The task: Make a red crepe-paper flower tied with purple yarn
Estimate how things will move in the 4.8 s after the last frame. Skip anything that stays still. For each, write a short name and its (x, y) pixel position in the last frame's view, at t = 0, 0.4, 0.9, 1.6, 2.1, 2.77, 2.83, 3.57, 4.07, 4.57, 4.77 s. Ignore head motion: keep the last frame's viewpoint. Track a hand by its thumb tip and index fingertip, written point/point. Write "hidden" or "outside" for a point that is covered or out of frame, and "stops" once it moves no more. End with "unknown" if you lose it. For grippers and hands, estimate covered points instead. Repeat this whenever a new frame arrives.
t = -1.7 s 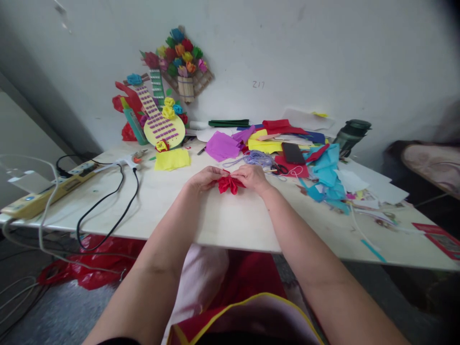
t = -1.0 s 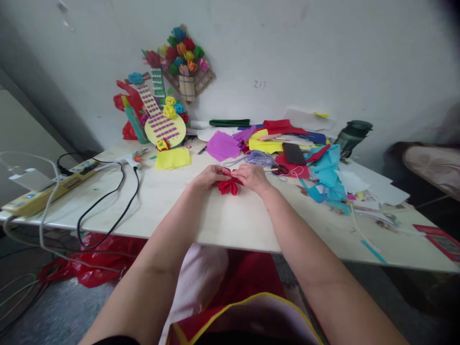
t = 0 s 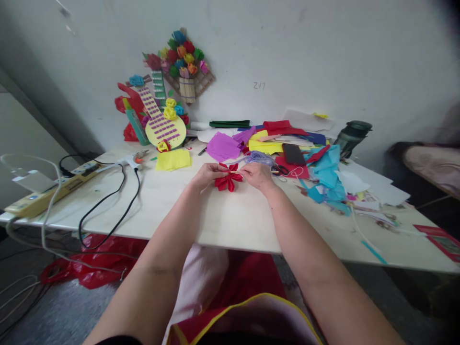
thin wooden stick: (239, 170) (242, 160) (239, 165) (234, 165) (237, 165) (234, 171) (237, 167) (239, 158) (238, 166) (237, 166) (233, 166)
left hand: (228, 175)/(227, 171) (224, 169)/(222, 166) (226, 167)/(224, 165) (232, 168)/(228, 165) (223, 161)/(219, 157) (231, 176)/(231, 168) (232, 176)/(231, 168) (228, 168)/(223, 161) (227, 167)/(222, 160) (229, 169)/(224, 161) (228, 171)/(226, 161)
right hand: (240, 170)/(240, 173) (249, 164)/(254, 173) (237, 169)/(245, 177) (237, 171)/(238, 174) (238, 170)/(239, 174) (236, 173)/(237, 174) (237, 170)/(238, 169) (245, 161)/(243, 170) (240, 167)/(240, 170) (241, 169)/(236, 167) (240, 170)/(235, 167)

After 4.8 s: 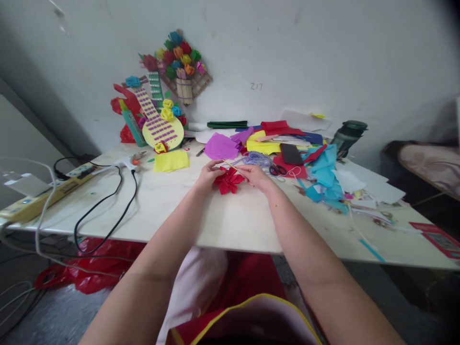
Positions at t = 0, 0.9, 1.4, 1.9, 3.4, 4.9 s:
left hand: (226, 172)/(224, 162) (227, 176)/(228, 166) (228, 176)/(225, 170) (229, 176)/(228, 173) (230, 178)/(230, 175) (232, 177)/(230, 178)

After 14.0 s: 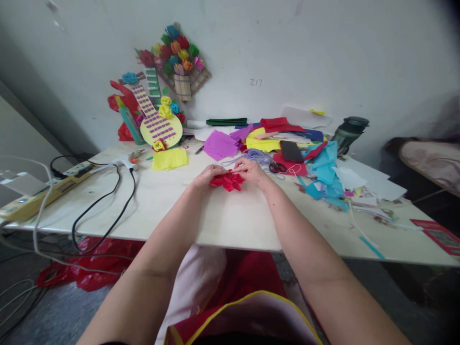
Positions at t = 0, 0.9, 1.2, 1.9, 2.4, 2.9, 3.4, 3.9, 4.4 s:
left hand: (228, 172)/(222, 176) (230, 176)/(228, 178) (230, 176)/(229, 176) (233, 179)/(231, 179) (234, 178)/(232, 178) (232, 175)/(229, 177) (233, 175)/(228, 178) (232, 173)/(226, 178) (229, 170)/(226, 174)
right hand: (234, 173)/(231, 174) (236, 177)/(231, 177) (235, 176)/(230, 175) (235, 175)/(243, 180) (236, 174)/(244, 180) (235, 172)/(233, 172) (234, 175)/(234, 178) (233, 174)/(232, 177) (232, 173)/(231, 175)

